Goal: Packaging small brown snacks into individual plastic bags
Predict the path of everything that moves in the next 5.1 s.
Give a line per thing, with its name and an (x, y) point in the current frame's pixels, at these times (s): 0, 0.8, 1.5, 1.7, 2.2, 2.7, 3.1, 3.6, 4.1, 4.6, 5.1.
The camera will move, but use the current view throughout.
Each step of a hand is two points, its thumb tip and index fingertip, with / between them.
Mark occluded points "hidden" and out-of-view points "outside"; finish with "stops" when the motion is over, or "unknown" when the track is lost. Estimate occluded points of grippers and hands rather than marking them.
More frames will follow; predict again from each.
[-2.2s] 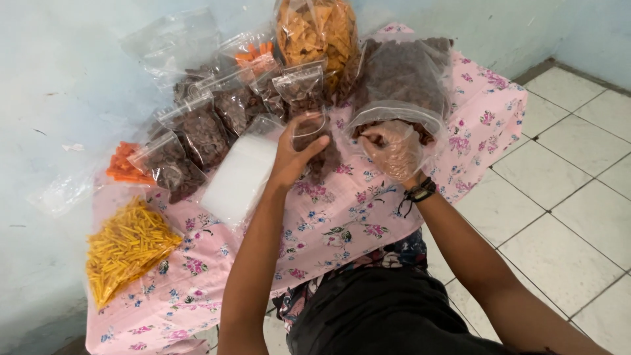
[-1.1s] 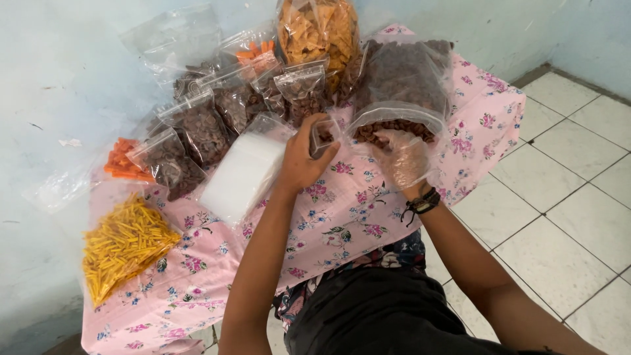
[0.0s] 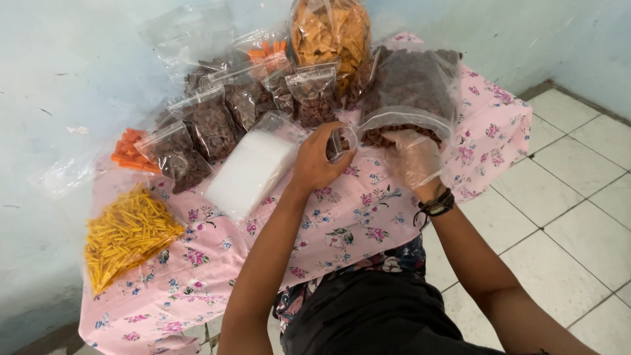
small zip bag of brown snacks: (340, 145) (342, 144) (342, 145) (343, 145) (337, 143) (333, 140) (330, 140) (327, 137) stops
left hand: (353, 152)/(345, 126) (355, 152)/(343, 123) (356, 155)/(344, 124) (357, 155)/(345, 124) (354, 150)/(344, 126) (352, 141)/(342, 123) (350, 141)/(338, 122) (347, 135)/(339, 126) (344, 134)/(334, 119) (337, 125)/(333, 115) (343, 128)/(331, 111)
right hand: (382, 151)/(383, 136) (368, 147)/(371, 135) (380, 141)/(376, 133) (372, 149)/(371, 138) (341, 129)/(340, 118) (339, 129)/(334, 123) (333, 125)/(332, 117) (325, 126)/(324, 117) (324, 120)/(324, 125) (340, 104)/(344, 108) (369, 149)/(373, 143)

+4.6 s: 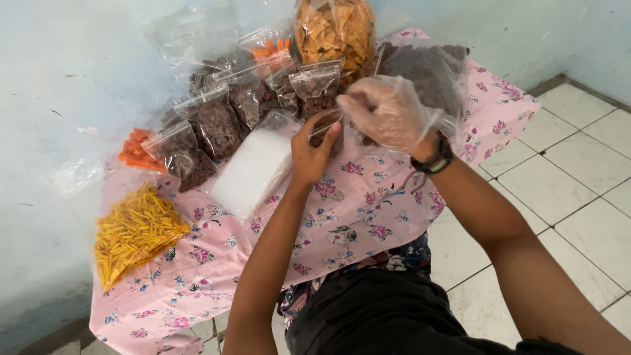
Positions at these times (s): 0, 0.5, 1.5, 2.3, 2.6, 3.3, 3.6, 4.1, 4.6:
right hand: (343, 103)/(347, 107) (373, 147)/(377, 141) (367, 150)/(364, 141) (376, 146)/(376, 145) (375, 147)/(378, 146) (374, 154)/(376, 149) (371, 154)/(371, 146) (325, 114)/(324, 110) (323, 120)/(317, 111)

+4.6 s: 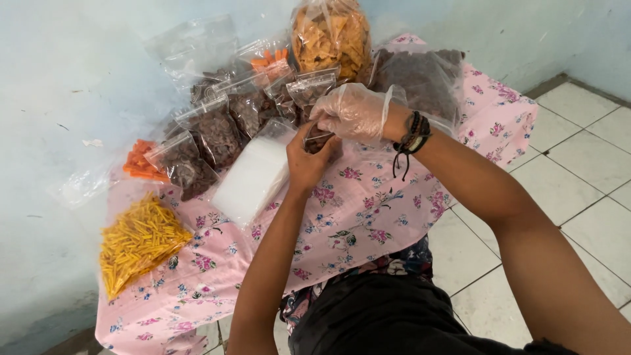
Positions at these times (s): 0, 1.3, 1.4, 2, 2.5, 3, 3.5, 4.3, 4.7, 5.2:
small zip bag of brown snacks: (321, 143) (333, 151) (331, 151) (332, 151) (338, 154) (335, 155) stops
left hand: (339, 137)/(326, 126) (328, 128)/(327, 118) (326, 127)/(327, 118) (334, 131)/(325, 117) (348, 146)/(342, 125) (340, 136)/(336, 124) (341, 136)/(337, 126) (342, 138)/(334, 123) (347, 143)/(338, 127) (346, 143)/(339, 126)
right hand: (319, 128)/(314, 119) (368, 155)/(368, 144) (364, 153)/(366, 145) (365, 145)/(373, 140) (360, 139)/(371, 138) (370, 150)/(372, 143) (372, 158)/(363, 152) (367, 155)/(362, 145) (340, 118)/(336, 116) (338, 116)/(335, 122)

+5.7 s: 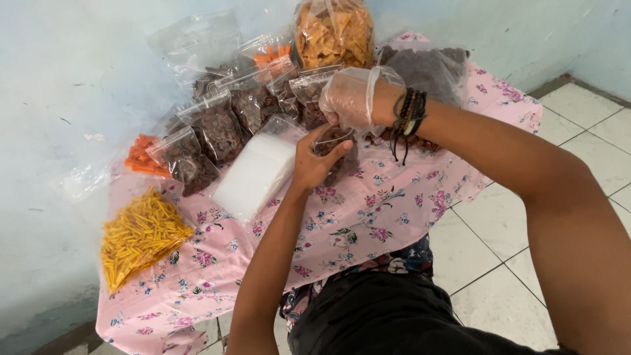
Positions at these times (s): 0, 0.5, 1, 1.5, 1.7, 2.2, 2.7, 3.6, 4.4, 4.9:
left hand: (349, 142)/(344, 132) (347, 140)/(346, 129) (340, 136)/(342, 124) (345, 144)/(340, 127) (346, 142)/(339, 127) (349, 146)/(336, 124) (349, 146)/(338, 125) (340, 135)/(339, 130) (335, 133)/(333, 129) (329, 129)/(325, 126)
right hand: (339, 118)/(344, 125) (341, 115)/(350, 111) (348, 122)/(344, 119) (353, 133)/(348, 130) (353, 131)/(351, 126) (347, 142)/(337, 127) (343, 138)/(336, 130) (349, 140)/(342, 132) (347, 135)/(346, 133) (335, 131)/(339, 127)

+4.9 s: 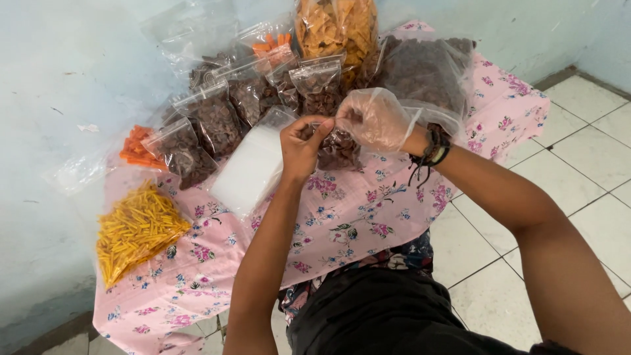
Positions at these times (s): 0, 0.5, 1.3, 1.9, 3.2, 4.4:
small zip bag of brown snacks: (335, 145) (334, 139) (333, 142) (347, 146) (366, 165) (359, 176)
left hand: (332, 121)/(328, 117) (321, 115)/(319, 113) (323, 118)/(323, 117) (361, 146)/(353, 128) (373, 151)/(373, 153) (382, 159)/(384, 158)
right hand: (338, 123)/(342, 119) (337, 111)/(340, 112) (337, 120)/(339, 119) (359, 130)/(360, 129) (379, 155)/(376, 144) (372, 199)/(374, 191)

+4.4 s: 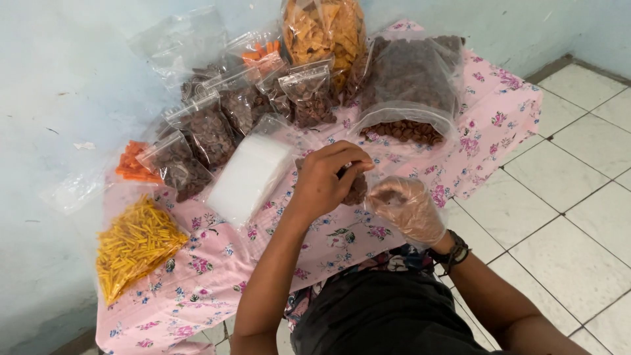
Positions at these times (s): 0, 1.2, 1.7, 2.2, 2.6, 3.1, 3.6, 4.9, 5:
small zip bag of brown snacks: (348, 181) (340, 184) (349, 193) (352, 194) (336, 184) (174, 167) (170, 189) (179, 192) (179, 192)
pack of empty plastic bags: (250, 174) (250, 174) (250, 174) (250, 174) (250, 174) (250, 174) (250, 174) (268, 173) (268, 174)
left hand: (371, 163)/(372, 162) (365, 170)/(365, 170) (373, 178)/(373, 175) (376, 179)/(378, 178) (360, 171)/(361, 170) (132, 147)/(115, 140) (118, 180)/(118, 171) (272, 212)/(251, 177) (272, 213)/(252, 177)
right hand: (365, 203)/(367, 194) (357, 210)/(359, 203) (367, 197)/(369, 194) (374, 190)/(373, 185) (363, 195)/(363, 193) (389, 174)/(389, 169) (390, 167)/(387, 162) (289, 157)/(281, 152) (285, 163)/(274, 154)

